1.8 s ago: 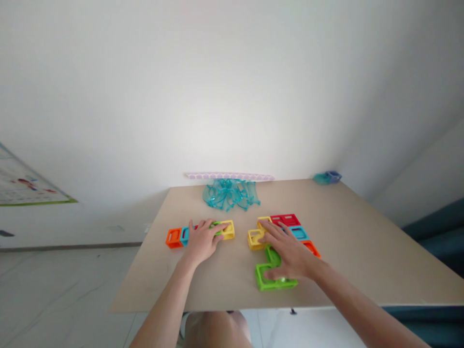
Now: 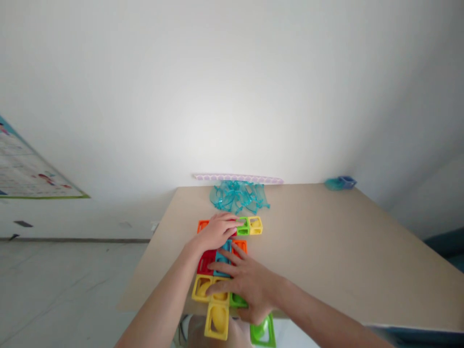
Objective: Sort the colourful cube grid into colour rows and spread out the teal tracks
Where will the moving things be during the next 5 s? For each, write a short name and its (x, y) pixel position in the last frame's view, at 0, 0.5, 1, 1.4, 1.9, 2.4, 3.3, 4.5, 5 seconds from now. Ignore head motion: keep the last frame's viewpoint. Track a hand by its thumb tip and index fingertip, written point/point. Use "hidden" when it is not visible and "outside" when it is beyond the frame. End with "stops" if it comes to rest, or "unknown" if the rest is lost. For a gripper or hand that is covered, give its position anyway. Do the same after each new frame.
red cube: (216, 246) (227, 244) stops
red cube: (207, 263) (224, 261) (226, 260) (226, 260) (226, 260) (226, 260) (224, 261) (199, 237) (198, 239)
blue cube: (225, 247) (241, 243) stops
blue cube: (223, 263) (242, 262) stops
orange cube: (239, 247) (256, 244) hidden hidden hidden hidden hidden (257, 243) (257, 243)
yellow cube: (203, 287) (224, 283) (225, 283) (225, 283) (225, 283) (225, 283) (222, 282) (212, 240) (211, 241)
yellow cube: (220, 289) (241, 285) stops
yellow cube: (217, 321) (241, 313) stops
green cube: (239, 299) (260, 291) stops
green cube: (262, 332) (287, 326) (286, 317) stops
left hand: (233, 229)/(243, 227) (231, 233)/(239, 234) (221, 255)/(229, 252) (239, 282)/(242, 267) (223, 290)/(223, 272) (222, 274)/(223, 269) (217, 275)/(219, 271) (208, 241)/(202, 240) (208, 239)/(203, 240)
right hand: (241, 318)/(207, 295) (265, 311)/(230, 288) (254, 254)/(240, 234) (234, 254)/(226, 240) (237, 257)/(227, 236) (239, 258)/(227, 236) (234, 262)/(221, 242) stops

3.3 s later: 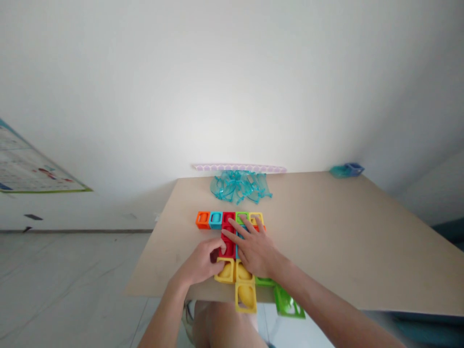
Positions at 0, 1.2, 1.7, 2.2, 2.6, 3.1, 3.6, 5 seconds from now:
red cube: (227, 249) (201, 226) (201, 228) (200, 232) stops
blue cube: (243, 250) (243, 250) (243, 250) (243, 250) (243, 250) (243, 250) (242, 249) (211, 256)
orange cube: hidden hidden hidden (261, 250) (261, 250) (261, 250) (261, 254) (229, 257)
yellow cube: (225, 270) (214, 229) stops
yellow cube: (244, 271) (244, 271) (244, 271) (244, 271) (244, 271) (244, 271) (240, 266) (207, 272)
green cube: (264, 280) (264, 280) (264, 280) (264, 280) (264, 280) (264, 280) (263, 270) (227, 279)
green cube: hidden hidden hidden (283, 272) (283, 272) (283, 272) (282, 272) (246, 282)
green cube: (289, 303) (289, 303) (289, 303) (289, 303) (289, 303) (289, 303) (291, 298) (247, 312)
left hand: (220, 262)/(222, 259) (210, 230)/(204, 229) (211, 229)/(205, 229) (254, 284)/(257, 270) (260, 289)/(258, 262) (269, 292)/(269, 270) (279, 287)/(274, 259) (234, 295)/(240, 267)
right hand: (237, 250)/(223, 231) (236, 251)/(224, 230) (235, 251)/(224, 229) (259, 223)/(242, 213) (283, 254)/(274, 237) (276, 251)/(262, 233) (244, 232)/(230, 220) (232, 231)/(217, 227)

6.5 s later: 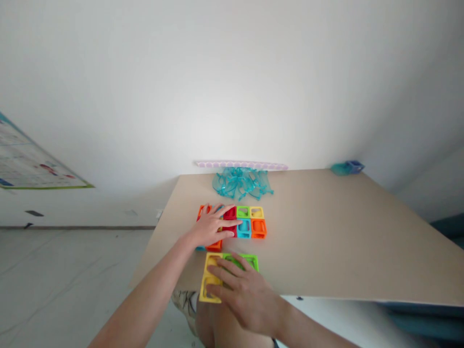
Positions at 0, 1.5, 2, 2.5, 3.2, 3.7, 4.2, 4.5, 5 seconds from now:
orange cube: (204, 211) (206, 211) (175, 207) (167, 180) (177, 172) stops
blue cube: (218, 210) (219, 210) (187, 204) (176, 179) (186, 171) stops
red cube: (230, 213) (232, 213) (198, 206) (185, 178) (194, 171) stops
green cube: (243, 212) (245, 212) (210, 204) (194, 176) (203, 171) stops
yellow cube: (257, 213) (258, 212) (222, 204) (204, 175) (211, 171) stops
red cube: (230, 229) (232, 226) (195, 217) (183, 183) (192, 177) stops
red cube: hidden hidden hidden (163, 187) (174, 177) stops
blue cube: (244, 228) (246, 225) (209, 216) (193, 182) (201, 176) stops
blue cube: (200, 247) (203, 249) (175, 215) (158, 195) (170, 187) stops
orange cube: (259, 229) (261, 226) (222, 217) (204, 182) (211, 177) stops
orange cube: (215, 246) (216, 249) hidden hidden (179, 186) stops
yellow cube: (217, 228) (217, 228) (217, 228) (217, 228) (217, 228) (217, 228) (217, 228) (217, 228) (184, 181)
yellow cube: (214, 263) (231, 240) (190, 233) (180, 195) (188, 184) stops
yellow cube: (211, 289) (230, 260) (188, 248) (180, 205) (186, 194) (186, 194) (186, 194) hidden hidden
green cube: (231, 261) (247, 243) (206, 231) (192, 192) (198, 184) stops
green cube: (249, 263) (263, 244) (221, 232) (203, 192) (208, 185) stops
green cube: hidden (247, 262) (205, 248) (192, 202) (195, 193) (195, 193) (195, 193) hidden hidden
left hand: (232, 233)/(242, 222) (238, 241)/(245, 222) (197, 223)/(204, 216) (191, 188)/(193, 184) (211, 192)/(217, 196) (219, 200)/(222, 207) (210, 197)/(215, 196) (197, 192)/(193, 183) (199, 195)/(197, 185)
right hand: (225, 304)/(207, 291) (266, 274)/(258, 260) (290, 227)/(284, 223) (286, 222)/(283, 219) (287, 206)/(284, 206) (291, 205)/(282, 193) (289, 203)/(284, 189) (289, 200)/(284, 190) (284, 198)/(278, 193)

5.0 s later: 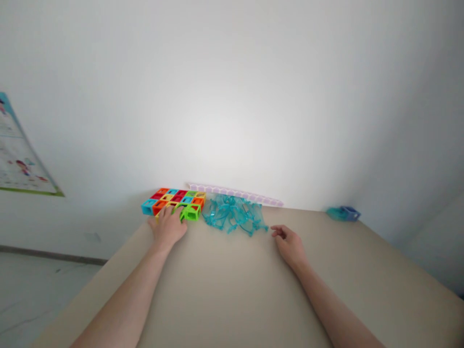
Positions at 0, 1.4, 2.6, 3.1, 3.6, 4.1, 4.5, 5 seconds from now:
orange cube: (163, 191) hidden hidden (200, 247) stops
blue cube: (173, 192) (216, 248) (212, 248) stops
red cube: (182, 193) (231, 249) (228, 240) (217, 225) (218, 227) stops
green cube: (191, 194) hidden hidden (247, 250) (239, 248) (229, 248) (243, 239) (241, 243)
yellow cube: (201, 195) hidden (263, 247) stops
red cube: (178, 198) (232, 268) stops
red cube: (157, 196) (194, 270) (190, 265) stops
blue cube: (188, 200) (248, 271) (241, 269) stops
blue cube: (149, 207) (187, 297) (185, 292) stops
orange cube: (160, 207) (210, 297) stops
yellow cube: (167, 197) (213, 267) stops
yellow cube: (172, 205) (233, 294) stops
green cube: (184, 206) (256, 295) (251, 294) stops
green cube: (194, 212) (278, 301) (272, 305) stops
left hand: (182, 218)/(182, 207) (221, 243)/(222, 250) (223, 250)/(224, 246) (211, 223)/(209, 227) (213, 225)/(210, 229) (214, 226)/(212, 229) stops
right hand: (278, 236)/(271, 229) (244, 245)/(237, 245) (236, 235)/(231, 237) (239, 240)/(238, 246) (244, 243)/(233, 232) (240, 250)/(233, 252) (240, 242)/(246, 252) (224, 275)/(231, 268)

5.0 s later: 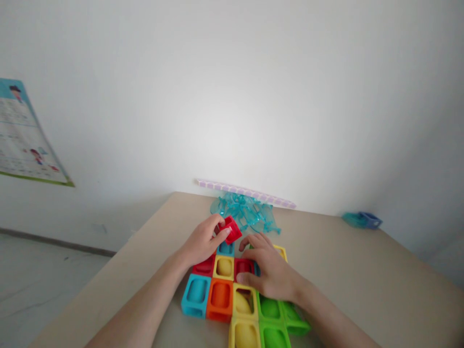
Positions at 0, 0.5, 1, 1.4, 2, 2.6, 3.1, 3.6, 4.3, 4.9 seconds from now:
red cube: (231, 230) (231, 231) (227, 228) (224, 229) (225, 231) (225, 239) (221, 231) (215, 224) (217, 227) (210, 218)
red cube: (245, 269) (245, 259) (249, 244) (242, 258) (242, 250) (245, 240) (241, 228) (230, 213) (233, 218) (216, 204)
blue cube: (258, 270) (253, 269) (248, 268) (259, 265) (251, 266) (244, 268) (243, 256) (246, 267) stops
left hand: (229, 229)/(225, 231) (230, 231)/(228, 228) (229, 234)/(226, 209) (230, 233)/(228, 210) (230, 237)/(233, 220) (237, 256)/(237, 230) (232, 239)/(232, 222) (223, 221)/(221, 213) (226, 225)/(223, 217) (208, 206)/(212, 217)
right hand: (237, 279)/(244, 271) (240, 269)/(252, 271) (253, 251)/(259, 256) (242, 268)/(245, 272) (244, 262)/(248, 264) (243, 248)/(237, 240) (244, 249)/(251, 229) (256, 249)/(247, 233) (247, 241)/(250, 258) (211, 268)/(197, 267)

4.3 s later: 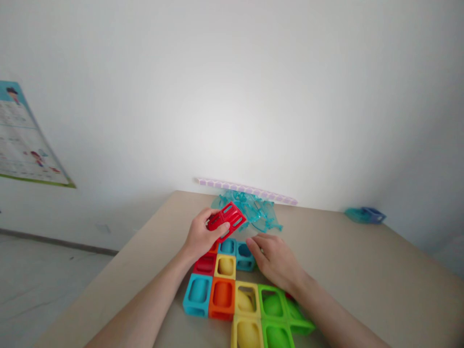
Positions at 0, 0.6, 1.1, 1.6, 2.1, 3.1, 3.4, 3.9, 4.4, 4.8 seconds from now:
red cube: (218, 225) (211, 217) (212, 220) (210, 220) (219, 225) (215, 226) (214, 224) (216, 228) (209, 224) (211, 225)
red cube: (234, 217) (216, 202) (219, 206) (216, 205) (236, 220) (233, 224) (231, 221) (234, 229) (226, 219) (228, 220)
red cube: (205, 265) (205, 265) (198, 265) (198, 247) (258, 217) (252, 220) (250, 217) (253, 227) (243, 213) (245, 215)
blue cube: (245, 256) (245, 256) (245, 256) (245, 256) (245, 256) (245, 256) (245, 256) (256, 273) (256, 279) (257, 279)
left hand: (227, 223)/(223, 215) (208, 204)/(213, 215) (210, 205)/(215, 216) (209, 206)/(211, 219) (229, 233)/(227, 215) (231, 233)/(226, 217) (229, 228)/(224, 215) (229, 230)/(228, 219) (223, 219)/(220, 212) (225, 220)/(222, 214)
right hand: (248, 239)/(252, 256) (213, 267)/(199, 266) (209, 276)/(198, 271) (208, 246)/(210, 244) (264, 230)/(265, 226) (277, 222)/(272, 236) (258, 238)/(261, 248) (249, 257)/(256, 246) (241, 320)/(232, 261) (248, 317)/(231, 260)

